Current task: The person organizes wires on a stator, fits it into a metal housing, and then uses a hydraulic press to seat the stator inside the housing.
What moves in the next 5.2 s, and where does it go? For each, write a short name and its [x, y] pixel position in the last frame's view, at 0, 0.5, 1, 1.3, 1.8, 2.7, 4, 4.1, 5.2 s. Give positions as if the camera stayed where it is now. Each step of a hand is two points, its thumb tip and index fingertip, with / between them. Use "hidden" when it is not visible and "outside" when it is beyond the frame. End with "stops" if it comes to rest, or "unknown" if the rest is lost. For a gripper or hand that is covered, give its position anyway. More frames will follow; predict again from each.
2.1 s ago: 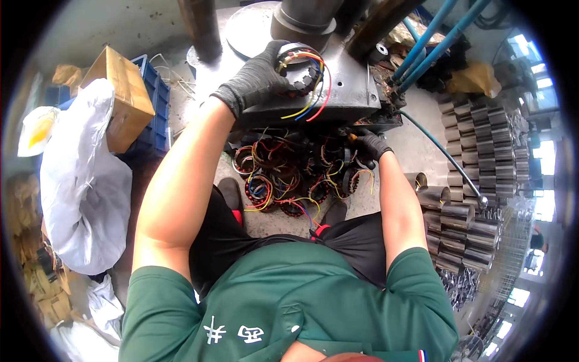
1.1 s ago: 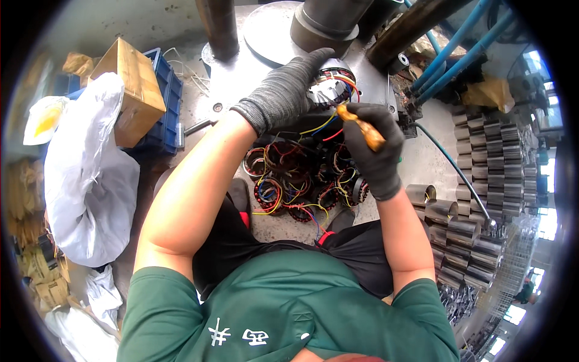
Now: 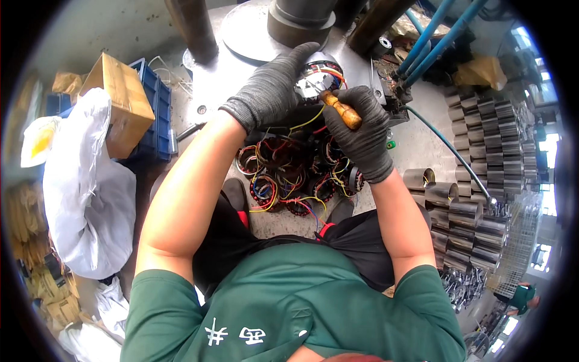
stator ring with colored wires: [318, 78] [323, 79] [316, 82] [318, 83] [326, 83] [316, 73] [319, 84] [320, 80] [330, 82]
wooden-handled tool: [337, 106] [354, 108] [426, 145] [395, 163] stops
thin metal pick: hidden hidden hidden hidden hidden [374, 157] [371, 151] [377, 149] [379, 120]
left hand: [315, 99]/[314, 46] [314, 98]/[319, 51] [310, 99]/[315, 52] [317, 99]/[315, 55] [322, 86]/[322, 55] [298, 66]/[301, 47] [305, 72]/[308, 53] [309, 72]/[311, 52] [308, 78]/[311, 74]
right hand: [333, 111]/[344, 101] [335, 116]/[347, 105] [386, 131]/[393, 128] [381, 138]/[388, 133] [370, 75]/[371, 66] [366, 152]/[362, 142] [366, 141]/[353, 137] [366, 139]/[357, 135] [366, 102]/[356, 93]

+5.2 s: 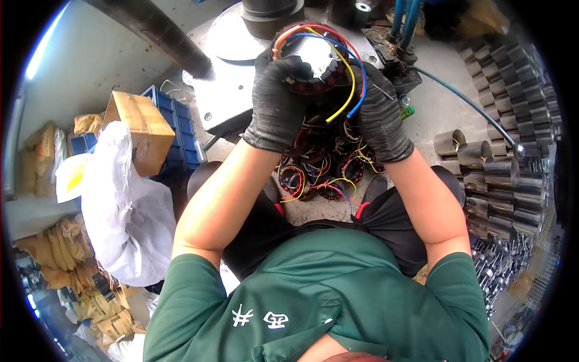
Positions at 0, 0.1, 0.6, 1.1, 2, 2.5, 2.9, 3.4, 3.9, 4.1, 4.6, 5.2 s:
stator ring with colored wires: [312, 59] [321, 60] [307, 67] [307, 61] [307, 67] [308, 63] [313, 70] [304, 67] [311, 70] [311, 71] [317, 74] [297, 59]
thin metal pick: [373, 83] [383, 80] [412, 53] [385, 97] [376, 97] [375, 95] [373, 92] [382, 92] [379, 94] [384, 89] [359, 106] [395, 107]
left hand: [289, 61]/[293, 58] [304, 67]/[306, 60] [305, 77]/[298, 62] [297, 77]/[291, 54] [301, 77]/[295, 60] [303, 77]/[297, 59] [302, 80]/[301, 58] [298, 78]/[296, 63] [298, 83]/[299, 70] [298, 83]/[299, 70] [305, 85]/[302, 64] [290, 72]/[296, 62]
right hand: [353, 69]/[343, 63] [357, 64]/[348, 56] [426, 65]/[408, 47] [370, 86]/[360, 80] [363, 84]/[354, 81] [355, 87]/[351, 83] [350, 84]/[345, 82] [364, 82]/[356, 79] [363, 83]/[353, 84] [369, 79]/[357, 80] [346, 93]/[342, 87] [371, 84]/[363, 74]

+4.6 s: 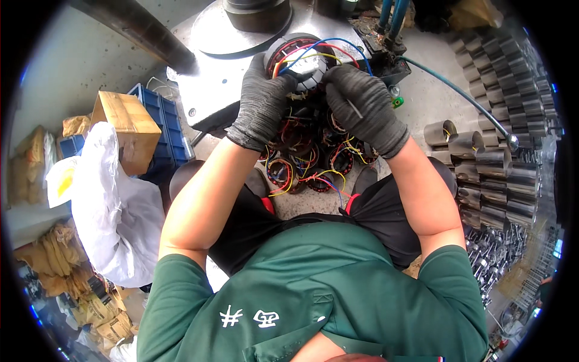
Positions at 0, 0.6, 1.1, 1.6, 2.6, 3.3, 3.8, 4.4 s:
stator ring with colored wires: [301, 65] [281, 51] [324, 66] [310, 78] [305, 76] [294, 73] stops
thin metal pick: [344, 97] [381, 97] [373, 68] [393, 56] [369, 97] [367, 78] [367, 90] [364, 87]
left hand: [289, 77]/[286, 56] [273, 64]/[280, 54] [322, 76]/[305, 61] [301, 93]/[305, 83] [300, 91]/[303, 77] [286, 87]/[293, 78] [287, 90]/[292, 71] [291, 90]/[295, 84]
right hand: [331, 83]/[326, 78] [356, 73]/[348, 64] [342, 60]/[336, 48] [384, 46]/[371, 37] [350, 79]/[343, 75] [355, 76]/[346, 73] [349, 82]/[342, 76] [349, 81]/[341, 77]

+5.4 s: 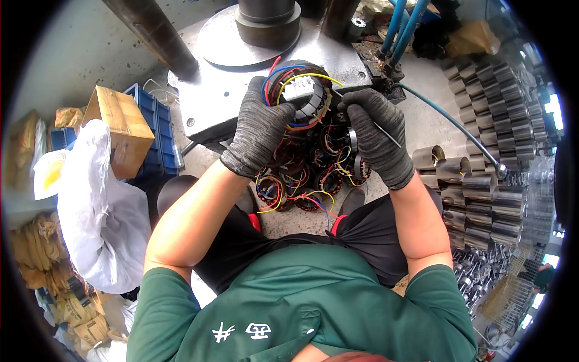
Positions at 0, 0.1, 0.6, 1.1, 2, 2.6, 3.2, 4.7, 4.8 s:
stator ring with colored wires: [298, 94] [299, 95] [300, 97] [292, 87] [304, 98] [327, 78] [324, 80] [329, 99] [324, 96]
thin metal pick: [367, 118] [363, 121] [372, 119] [371, 105] [360, 104] [373, 101] [370, 109] [365, 110] [360, 112]
left hand: [287, 112]/[289, 80] [290, 112]/[292, 86] [290, 110]/[294, 98] [280, 102]/[283, 94] [291, 111]/[293, 70] [309, 101]/[296, 62] [296, 82]/[289, 70] [316, 97]/[304, 77] [312, 95]/[300, 78]
right hand: [351, 106]/[344, 102] [348, 108]/[342, 104] [352, 112]/[349, 105] [351, 96]/[344, 85] [344, 103]/[328, 89] [353, 96]/[338, 78] [350, 105]/[345, 85] [332, 111]/[327, 85] [326, 115]/[326, 84]

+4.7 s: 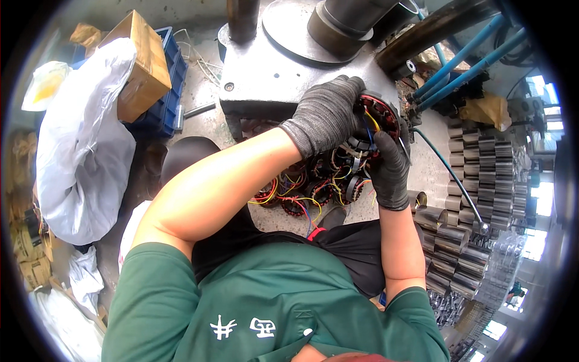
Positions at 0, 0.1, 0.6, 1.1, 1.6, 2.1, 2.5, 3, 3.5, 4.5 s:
stator ring with colored wires: [373, 122] [370, 118] [380, 125] [354, 113] outside outside outside outside outside outside
thin metal pick: [402, 145] [398, 145] [419, 147] [427, 139] [440, 113] [436, 117] [433, 121] [434, 113] [414, 91] hidden
left hand: [361, 115]/[357, 93] [357, 112]/[351, 92] [360, 153]/[392, 99] [353, 129]/[381, 99] outside outside outside outside outside [184, 219]/[181, 216]
right hand: [377, 134]/[375, 109] [372, 136]/[376, 109] [400, 140]/[388, 108] [418, 129]/[406, 105] [442, 115]/[439, 98] [439, 109]/[432, 101] [432, 105]/[426, 97] [438, 107]/[430, 97] [414, 95]/[411, 89] [380, 103]/[393, 88]

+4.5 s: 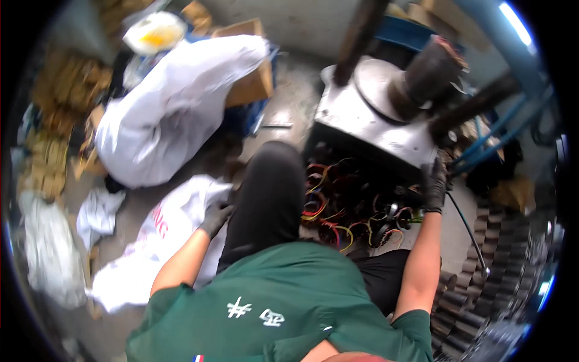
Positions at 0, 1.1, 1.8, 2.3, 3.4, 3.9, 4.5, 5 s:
stator ring with colored wires: [448, 53] [460, 60] [453, 50] [453, 56] [453, 56] [453, 56] hidden hidden
shiny cylindrical metal housing: hidden [241, 180] [239, 181] [224, 177] [434, 23] [456, 29] [462, 35] [459, 33]
blue press lever with metal knob: [470, 230] [470, 230] [470, 230] [470, 237] [469, 197] [465, 197] [468, 196] [476, 217]
left hand: [234, 205]/[230, 202] [248, 198]/[239, 185] [246, 192]/[237, 188] [225, 188]/[221, 186] [416, 9]/[407, 8] [458, 3]/[442, 1] [476, 19]/[456, 11] [474, 21]/[452, 10]
right hand: [426, 166]/[439, 156] [447, 62]/[461, 64] [449, 69]/[466, 57] [478, 268]/[487, 258] [513, 199]/[526, 205] [514, 199]/[524, 205] [513, 199]/[522, 205] [515, 219]/[516, 215]

